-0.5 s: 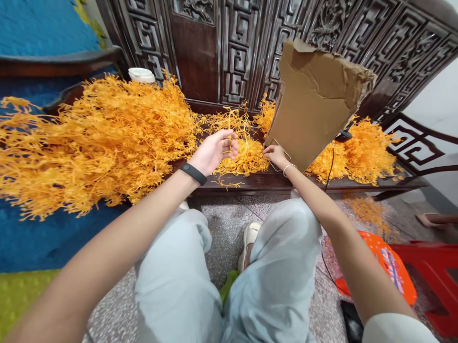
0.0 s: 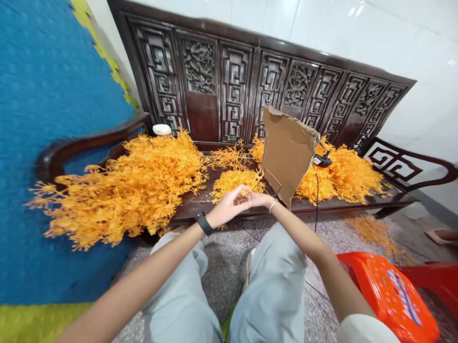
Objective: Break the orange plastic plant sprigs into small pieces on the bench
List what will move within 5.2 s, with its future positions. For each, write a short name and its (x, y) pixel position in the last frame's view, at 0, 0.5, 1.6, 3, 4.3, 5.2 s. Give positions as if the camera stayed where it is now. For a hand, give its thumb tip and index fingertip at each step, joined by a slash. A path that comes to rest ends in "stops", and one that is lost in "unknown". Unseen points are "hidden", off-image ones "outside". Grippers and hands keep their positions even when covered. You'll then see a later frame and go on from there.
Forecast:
bare orange plastic stem: (240, 197) (224, 199) (220, 165) hidden hidden hidden
left hand: (254, 204)/(253, 196) (220, 198)/(223, 197) (216, 200)/(217, 197) (204, 192)/(206, 182) (192, 193)/(188, 184) (183, 193)/(179, 178)

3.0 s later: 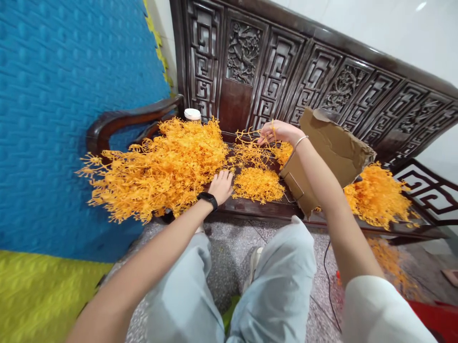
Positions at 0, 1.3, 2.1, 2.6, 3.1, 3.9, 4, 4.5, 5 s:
leafy orange plastic sprig: hidden hidden (196, 59) (254, 147) (279, 198) (295, 184) (294, 184) (267, 181) (266, 183)
left hand: (231, 186)/(233, 176) (218, 185)/(214, 174) (210, 183)/(207, 167) (208, 175)/(215, 176) (278, 190)/(277, 195) (266, 203)/(258, 200) (267, 202)/(257, 200) (258, 181)/(253, 180) (260, 193)/(255, 182)

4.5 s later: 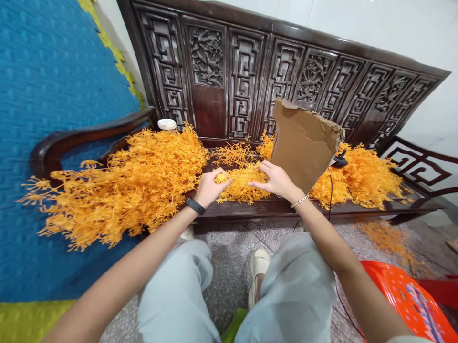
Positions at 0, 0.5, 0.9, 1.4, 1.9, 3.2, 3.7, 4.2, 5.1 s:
leafy orange plastic sprig: (242, 178) (242, 180) (241, 177) (228, 193) (215, 227) (222, 211) (227, 213) (218, 225) (230, 206)
left hand: (232, 180)/(227, 180) (235, 191)/(231, 181) (231, 188)/(227, 185) (197, 167)/(219, 173) (241, 201)/(247, 194) (224, 184)/(221, 188) (233, 184)/(229, 191) (227, 190)/(224, 197) (239, 188)/(239, 185)
right hand: (250, 182)/(253, 173) (260, 174)/(264, 175) (264, 167)/(270, 171) (252, 181)/(253, 187) (233, 201)/(229, 217) (241, 189)/(244, 188) (242, 181)/(246, 182) (258, 166)/(260, 166) (246, 180)/(243, 184)

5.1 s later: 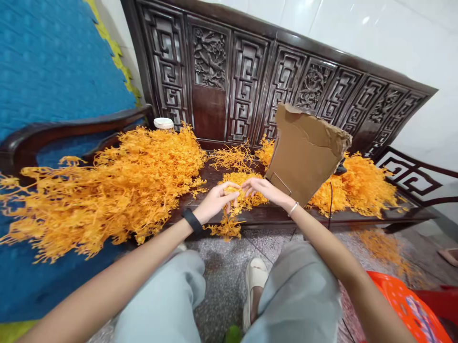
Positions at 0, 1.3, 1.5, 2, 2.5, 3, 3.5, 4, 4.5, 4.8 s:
leafy orange plastic sprig: (230, 213) (234, 215) (239, 211) (236, 227) (244, 223) (240, 227) (231, 227) (233, 224) stops
left hand: (241, 194)/(240, 190) (243, 186)/(238, 192) (244, 186)/(239, 193) (247, 186)/(236, 198) (240, 175)/(224, 195) (252, 199)/(249, 198) (248, 205)/(244, 206) (248, 211)/(244, 214) (248, 196)/(243, 202) (250, 203)/(242, 208)
right hand: (248, 185)/(244, 189) (241, 188)/(242, 189) (244, 193)/(247, 194) (248, 199)/(250, 200) (260, 190)/(261, 188) (263, 184)/(263, 182) (263, 191)/(262, 187) (242, 206)/(240, 203) (244, 191)/(245, 188) (243, 199)/(243, 195)

